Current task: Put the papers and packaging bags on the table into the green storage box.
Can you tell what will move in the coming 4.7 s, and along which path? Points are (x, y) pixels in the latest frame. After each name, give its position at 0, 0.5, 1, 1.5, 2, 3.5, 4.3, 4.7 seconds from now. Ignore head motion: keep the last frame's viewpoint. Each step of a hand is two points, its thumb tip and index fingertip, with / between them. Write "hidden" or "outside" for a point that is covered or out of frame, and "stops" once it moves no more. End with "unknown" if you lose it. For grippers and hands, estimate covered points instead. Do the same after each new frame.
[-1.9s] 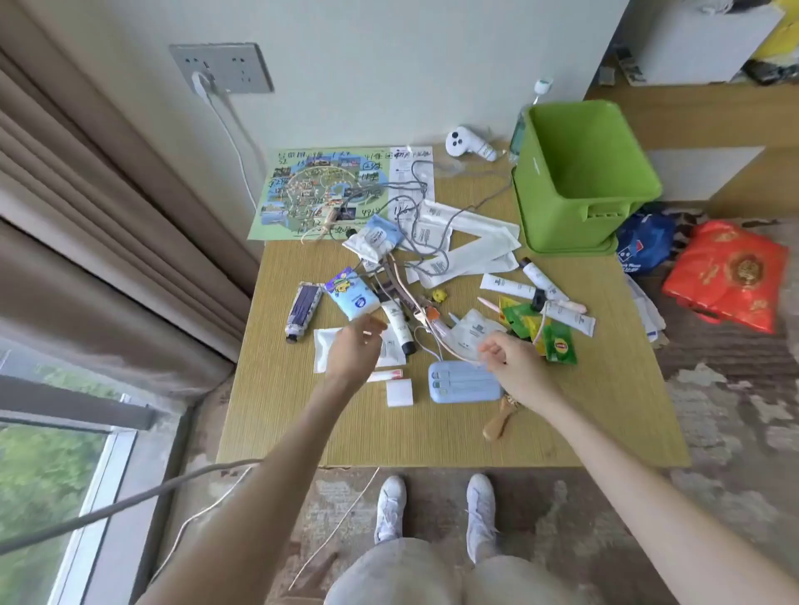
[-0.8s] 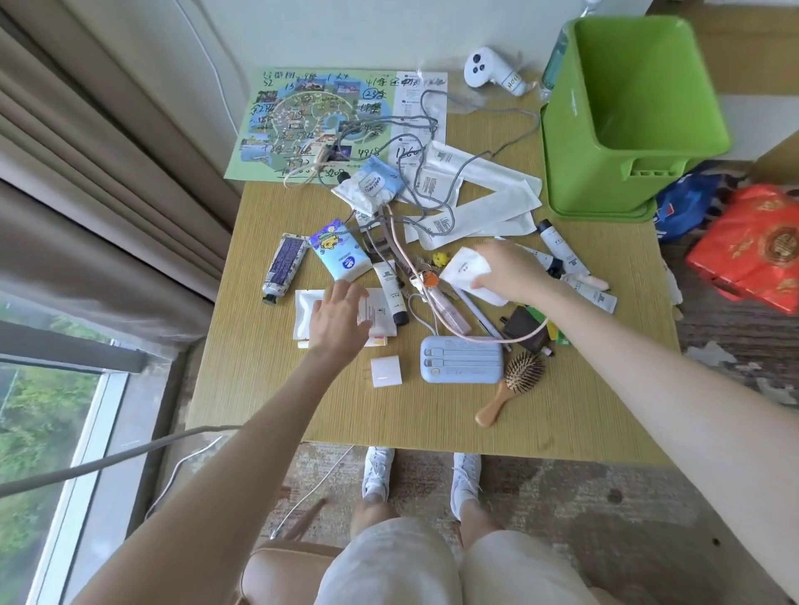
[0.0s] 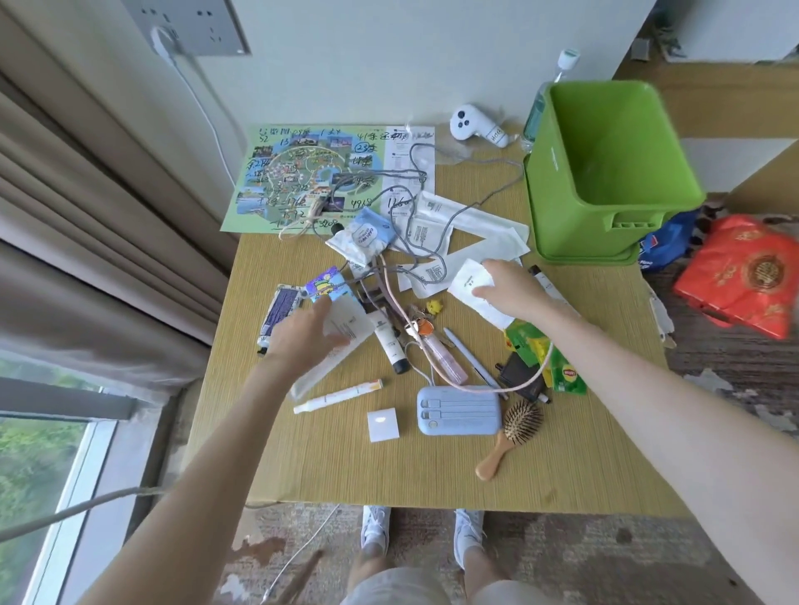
small white sachet: (481, 293) (478, 278) (469, 242) (566, 264) (563, 336) (725, 79) (619, 185) hidden
wide white packaging bag: (335, 342) (370, 274) (384, 266) (461, 264) (479, 274) (648, 62) (640, 101) (633, 166)
long white packaging bag: (458, 262) (458, 262) (435, 246) (540, 235) (559, 297) (717, 37) hidden hidden
left hand: (344, 333)/(325, 313) (387, 245)/(364, 250) (393, 239)/(381, 245) (477, 250)/(467, 240) (481, 274)/(469, 251) (609, 36)/(576, 53) (590, 88)/(580, 91) (588, 162)/(580, 154)
right hand: (476, 286)/(484, 268) (469, 275)/(467, 255) (465, 243)/(481, 234) (563, 264)/(577, 249) (565, 328)/(569, 323) (720, 85)/(709, 87) (680, 102)/(685, 75) (670, 162)/(682, 111)

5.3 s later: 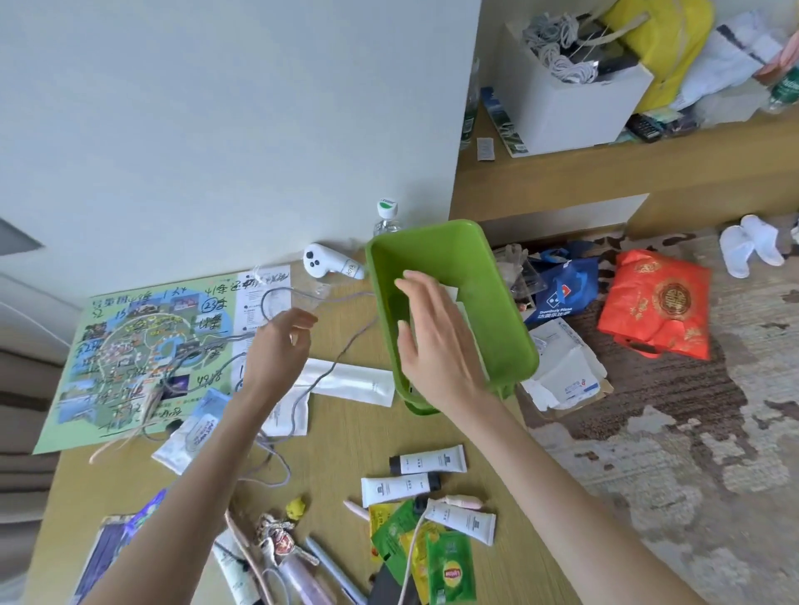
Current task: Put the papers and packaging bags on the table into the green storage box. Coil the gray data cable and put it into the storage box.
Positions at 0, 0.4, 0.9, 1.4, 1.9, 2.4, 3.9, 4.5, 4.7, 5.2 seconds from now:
wide white packaging bag: (435, 338) (417, 342) stops
long narrow white wrapper: (346, 382) (346, 382) (314, 375) (329, 398) (359, 423) (378, 349) (418, 345) stops
small square white packet: (287, 414) (287, 414) (287, 414) (293, 421) (297, 418) (295, 359) hidden hidden hidden hidden
gray data cable: (250, 339) (250, 339) (250, 339) (250, 339) (250, 339) (250, 339) (250, 339) (261, 374) (257, 376) (226, 373)
left hand: (299, 332)/(316, 322) (316, 396)/(312, 397) (240, 356)/(246, 361) (273, 413)/(295, 390) (294, 430)/(294, 386) (299, 337)/(276, 350) (261, 390)/(239, 392) (257, 428)/(250, 427) (246, 415)/(240, 416) (177, 394)/(164, 379)
right hand: (407, 322)/(402, 284) (332, 381)/(325, 365) (333, 385)/(337, 358) (351, 403)/(345, 400) (393, 437)/(387, 432) (388, 361)/(392, 351) (320, 380)/(294, 367) (286, 410)/(253, 392) (259, 398)/(258, 394) (219, 391)/(229, 395)

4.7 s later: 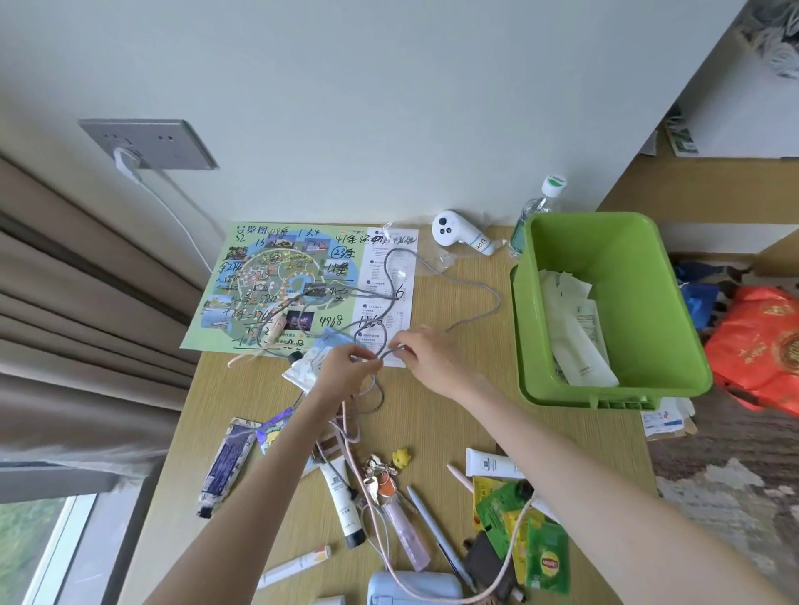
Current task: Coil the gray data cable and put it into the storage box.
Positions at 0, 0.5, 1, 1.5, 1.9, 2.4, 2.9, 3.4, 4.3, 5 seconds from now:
gray data cable: (385, 327) (369, 319) (360, 248) (322, 51) (366, 21) (326, 142) (303, 199) (373, 252) (343, 286) (375, 362)
left hand: (380, 361)/(373, 360) (350, 326)/(340, 309) (296, 277)/(308, 310) (328, 134)/(324, 94) outside/(317, 94) (206, 11)/(201, 97) (148, 124)/(165, 204) (315, 242)/(379, 248) (280, 287)/(323, 275) (313, 444)/(339, 438)
right hand: (396, 348)/(392, 344) (376, 332)/(382, 339) (396, 232)/(393, 239) outside outside (389, 300)/(384, 320) (467, 262)/(444, 303) (426, 126)/(385, 164) (333, 312)/(324, 353) (409, 316)/(380, 351)

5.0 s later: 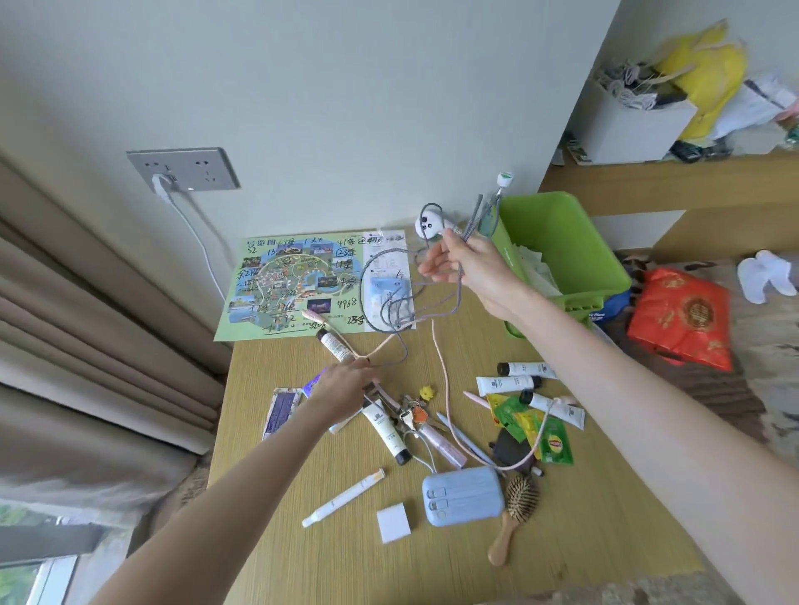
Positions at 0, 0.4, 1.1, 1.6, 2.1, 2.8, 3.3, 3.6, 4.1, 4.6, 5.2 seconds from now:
gray data cable: (418, 281) (426, 307) (398, 236) (399, 118) (376, 70) (354, 65) (351, 25) (329, 8) (355, 28) (308, 52) (230, 30)
left hand: (360, 381)/(379, 377) (375, 383)/(382, 373) (382, 177)/(386, 177) (347, 89)/(343, 76) (302, 10)/(318, 29) (335, 9)/(344, 14) (345, 4)/(350, 25) outside/(347, 24) (359, 31)/(366, 70) (304, 52)/(333, 38) outside/(232, 7)
right hand: (445, 233)/(428, 260) (458, 277)/(441, 288) (431, 221)/(427, 203) (418, 131)/(407, 135) (385, 100)/(383, 117) (379, 32)/(378, 46) (395, 7)/(384, 57) (385, 42)/(388, 88) (352, 57)/(367, 114) (352, 78)/(356, 114) (395, 110)/(401, 131)

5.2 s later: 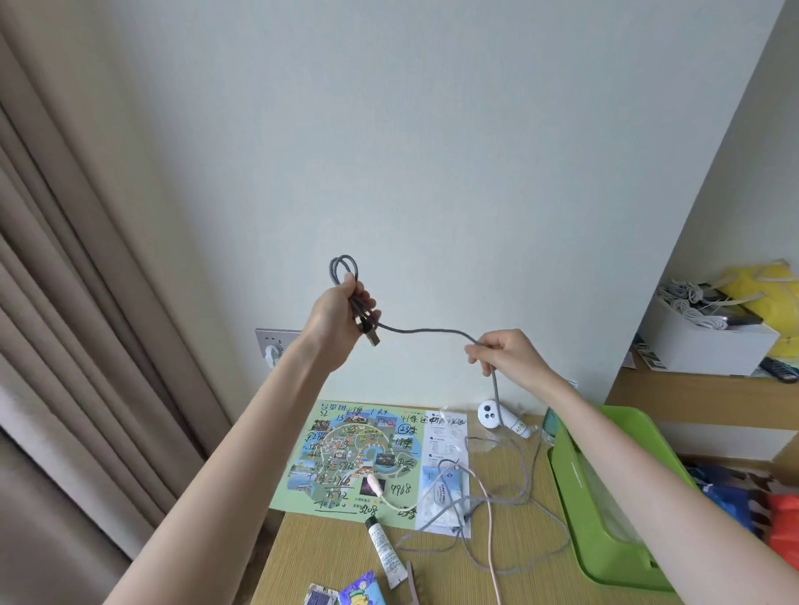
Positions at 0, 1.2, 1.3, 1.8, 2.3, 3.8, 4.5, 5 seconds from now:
gray data cable: (356, 297) (418, 317) (413, 316) (423, 313) (377, 296) (435, 316) (369, 302) (440, 336)
left hand: (353, 277)/(362, 291) (422, 303)/(424, 317) (411, 297)/(429, 311) (418, 300)/(441, 318) (374, 283)/(382, 295) (437, 295)/(453, 329) (369, 280)/(376, 307) (458, 316)/(444, 348)
right hand: (467, 348)/(470, 364) (469, 298)/(465, 321) (466, 307)/(457, 333) (430, 321)/(445, 363) (461, 318)/(482, 340) (436, 320)/(447, 358) (459, 300)/(487, 322) (456, 285)/(453, 305)

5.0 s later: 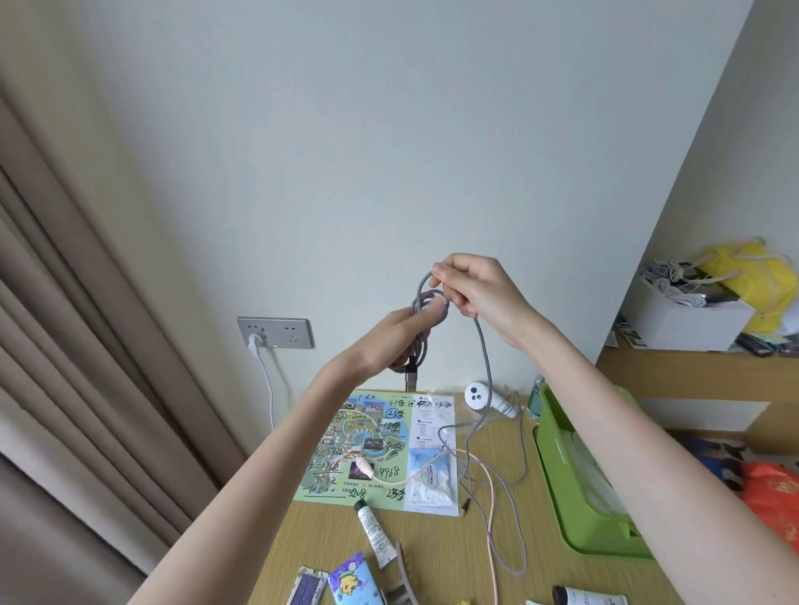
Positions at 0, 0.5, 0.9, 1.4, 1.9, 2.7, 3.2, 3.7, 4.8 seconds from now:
gray data cable: (422, 318) (424, 321) (427, 333) (415, 303) (411, 302) (403, 335) (431, 324) (407, 301) (391, 310)
left hand: (440, 298)/(426, 331) (428, 318)/(420, 339) (433, 330)/(432, 353) (411, 294)/(441, 302) (407, 292)/(423, 309) (402, 318)/(414, 341) (435, 307)/(454, 332) (406, 286)/(436, 299) (390, 289)/(400, 321)
right hand: (437, 266)/(435, 287) (434, 308)/(436, 314) (437, 309)/(436, 323) (427, 319)/(434, 347) (423, 318)/(439, 350) (455, 292)/(458, 312) (454, 284)/(457, 313) (424, 315)/(432, 349) (438, 320)/(456, 333)

